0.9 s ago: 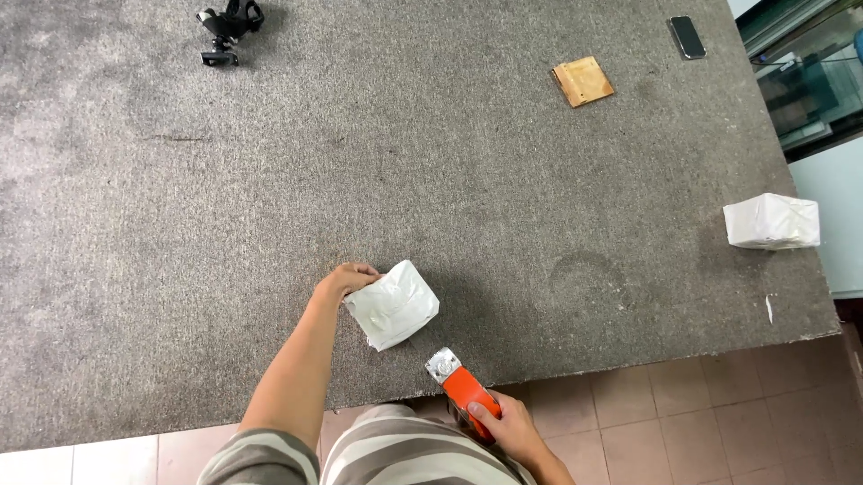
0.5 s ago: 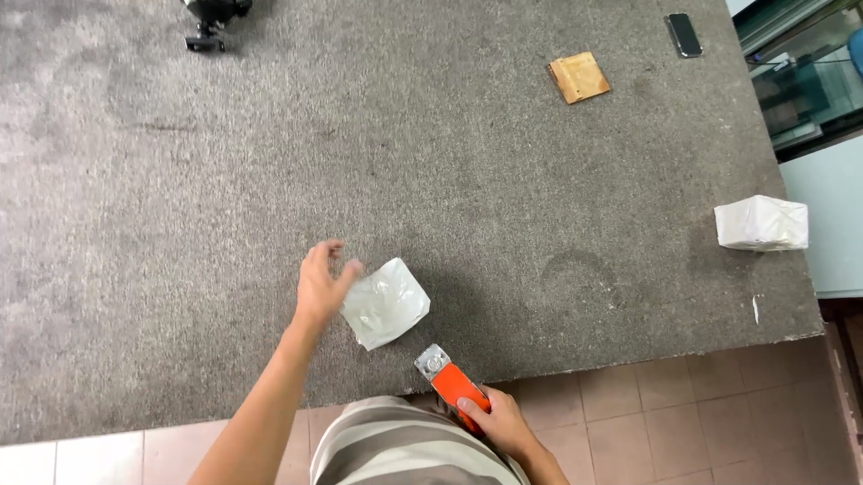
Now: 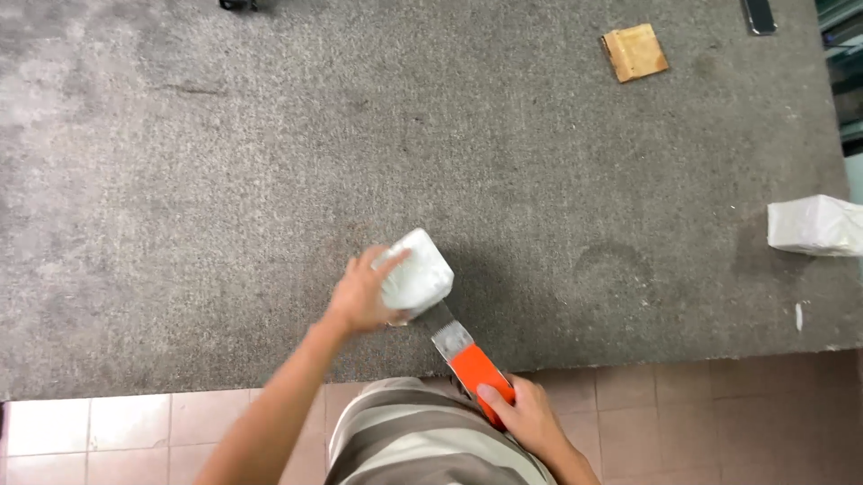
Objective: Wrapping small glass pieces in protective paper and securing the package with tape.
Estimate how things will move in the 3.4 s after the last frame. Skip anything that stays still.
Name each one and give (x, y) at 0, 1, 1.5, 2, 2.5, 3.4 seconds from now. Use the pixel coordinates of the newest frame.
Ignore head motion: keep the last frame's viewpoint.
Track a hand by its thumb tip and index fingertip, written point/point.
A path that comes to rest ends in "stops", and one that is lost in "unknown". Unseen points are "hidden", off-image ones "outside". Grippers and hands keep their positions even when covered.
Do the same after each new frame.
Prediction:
white paper-wrapped package: (411, 276) (388, 242) (374, 219) (363, 194) (362, 186) (339, 149)
orange tape dispenser: (473, 369) (447, 325) (423, 288) (392, 237) (411, 274) (380, 231)
left hand: (412, 317)/(408, 251) (384, 279)/(365, 221) (361, 232)/(352, 194) (358, 241)/(344, 171) (353, 221)/(340, 155) (332, 171)/(320, 130)
right hand: (482, 388)/(496, 406) (450, 334)/(478, 359) (429, 296)/(454, 322) (392, 245)/(415, 270) (410, 282)/(429, 307) (369, 231)/(397, 257)

